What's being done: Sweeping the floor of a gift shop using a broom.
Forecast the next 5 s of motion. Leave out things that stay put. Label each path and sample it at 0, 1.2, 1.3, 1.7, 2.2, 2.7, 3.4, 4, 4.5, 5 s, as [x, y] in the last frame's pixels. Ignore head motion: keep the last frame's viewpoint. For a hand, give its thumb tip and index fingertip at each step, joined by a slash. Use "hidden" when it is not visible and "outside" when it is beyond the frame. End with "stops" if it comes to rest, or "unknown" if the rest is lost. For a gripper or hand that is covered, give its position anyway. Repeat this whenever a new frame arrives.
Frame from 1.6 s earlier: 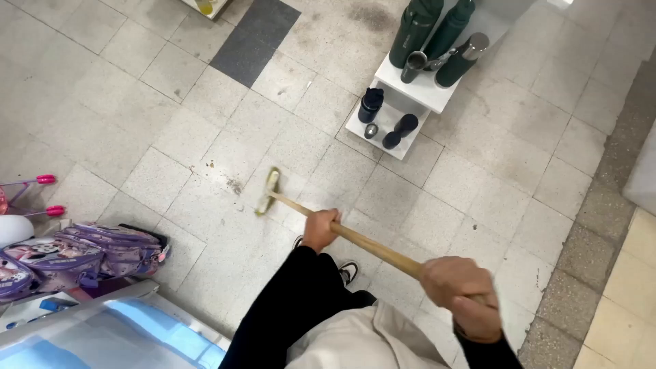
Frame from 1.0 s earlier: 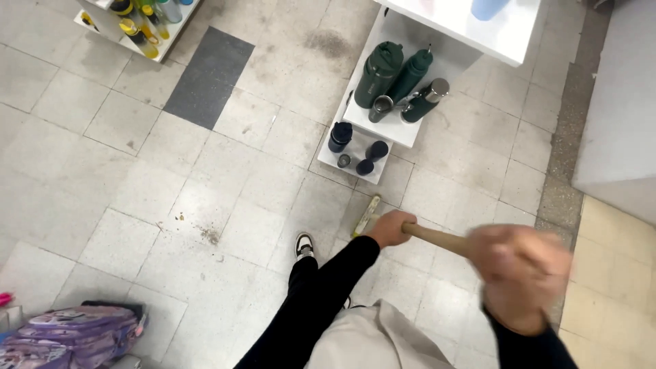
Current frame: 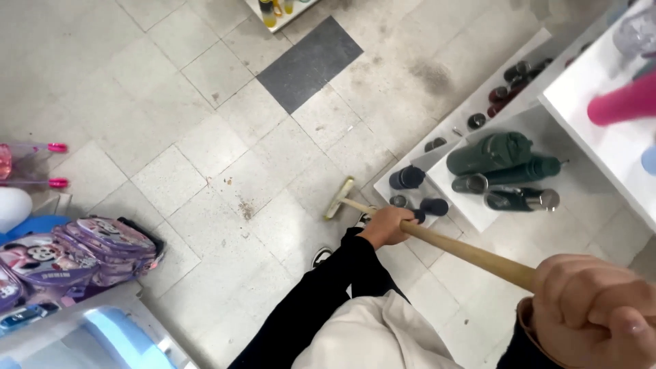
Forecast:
wooden-handled broom: [422, 234] [409, 41] [413, 33] outside outside outside outside outside outside outside
left hand: [416, 224]/[406, 229] [387, 76]/[382, 84] [394, 68]/[390, 77] [414, 13]/[406, 21] outside outside outside outside outside outside
right hand: [627, 309]/[606, 321] outside outside outside outside outside outside outside outside outside

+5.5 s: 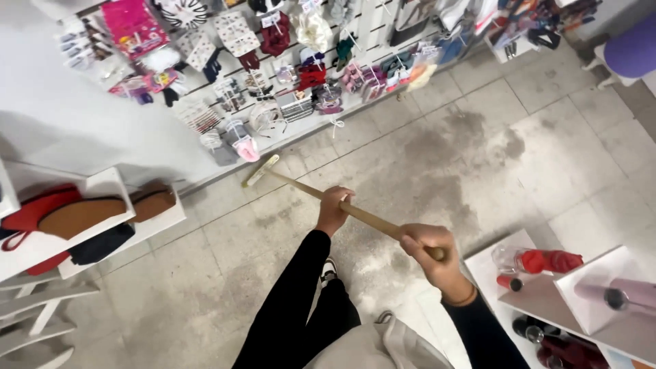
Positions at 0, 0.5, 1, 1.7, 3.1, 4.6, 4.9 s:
wooden-handled broom: [355, 211] [443, 241] [469, 185] [560, 191] [581, 90] [626, 122] outside
left hand: [351, 193]/[356, 194] [431, 242]/[434, 247] [439, 181]/[443, 181] [515, 199]/[502, 205] [557, 110]/[552, 111] [548, 161]/[557, 171] outside
right hand: [399, 235]/[422, 263] [602, 319]/[569, 341] [585, 235]/[569, 261] outside [645, 71]/[629, 94] outside outside

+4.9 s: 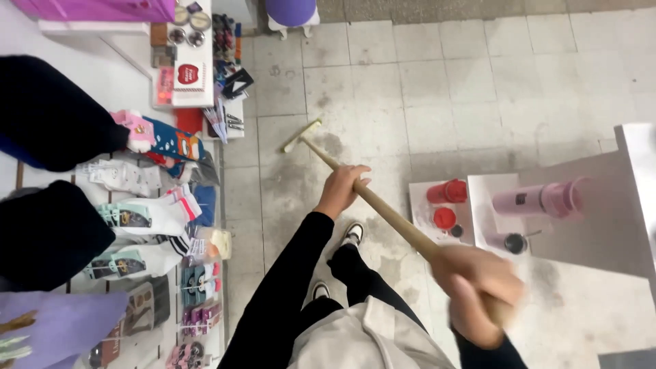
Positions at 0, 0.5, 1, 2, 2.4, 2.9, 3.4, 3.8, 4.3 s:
wooden-handled broom: [373, 200] [425, 144] [434, 80] [418, 14] outside [386, 28] [410, 204] [367, 193] [395, 295]
left hand: [370, 179]/[370, 171] [395, 155]/[401, 153] [395, 104]/[401, 103] [393, 85]/[390, 84] outside [394, 47]/[396, 47] [384, 217]/[396, 226] [348, 197]/[352, 201] [381, 299]/[372, 295]
right hand: [455, 277]/[454, 294] [527, 112]/[543, 149] [586, 7]/[590, 47] outside outside [390, 5]/[390, 32] [503, 220]/[518, 261] [435, 262]/[437, 293] outside

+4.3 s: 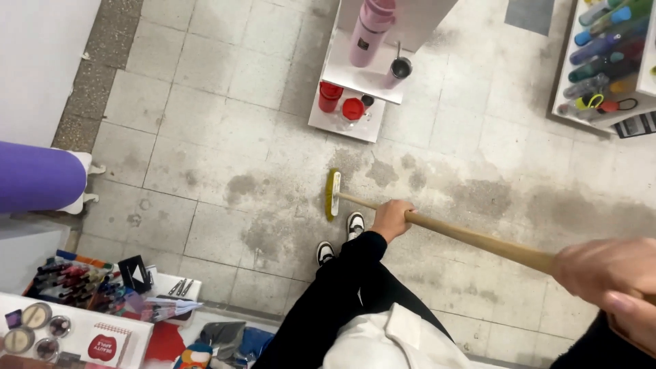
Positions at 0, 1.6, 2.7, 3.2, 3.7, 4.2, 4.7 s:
wooden-handled broom: [425, 222] [591, 196] outside outside outside outside outside
left hand: [415, 214]/[409, 222] [513, 199]/[513, 204] [600, 112]/[600, 122] [596, 125]/[601, 129] [600, 140]/[606, 141] [618, 134]/[624, 143] [583, 210]/[586, 207]
right hand: [601, 291]/[626, 310] outside outside outside outside outside outside

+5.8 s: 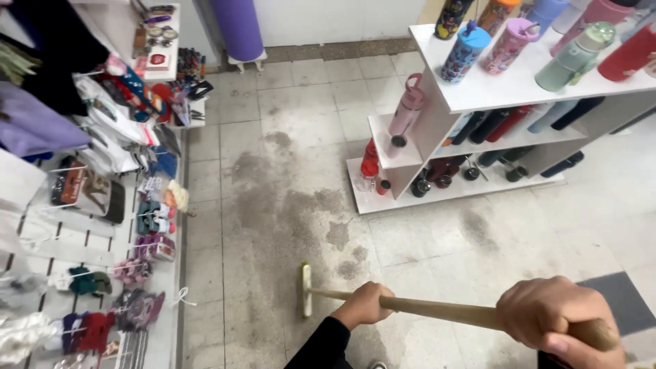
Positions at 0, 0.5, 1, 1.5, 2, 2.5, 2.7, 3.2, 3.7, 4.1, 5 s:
wooden-handled broom: [404, 304] outside outside outside outside outside outside outside outside outside outside
left hand: [388, 310]/[393, 314] outside outside outside outside outside outside outside outside outside outside
right hand: [537, 338]/[562, 343] outside outside outside outside outside outside outside outside outside outside

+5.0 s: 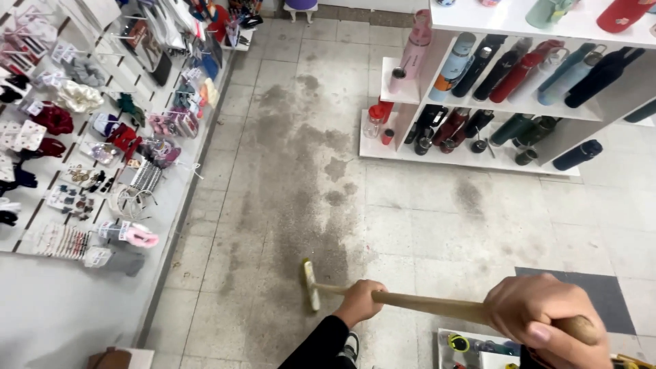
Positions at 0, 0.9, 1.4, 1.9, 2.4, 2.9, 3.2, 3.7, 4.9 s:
wooden-handled broom: [396, 299] [361, 334] [343, 338] [419, 357] [382, 355] [378, 362] [381, 366] outside [386, 365]
left hand: [377, 303]/[385, 304] [347, 324]/[354, 322] [338, 336]/[338, 334] [402, 327]/[411, 336] [371, 331]/[374, 340] [368, 337]/[375, 341] [368, 339]/[374, 345] stops
right hand: [518, 326]/[546, 338] outside [404, 345]/outside outside outside outside outside outside outside

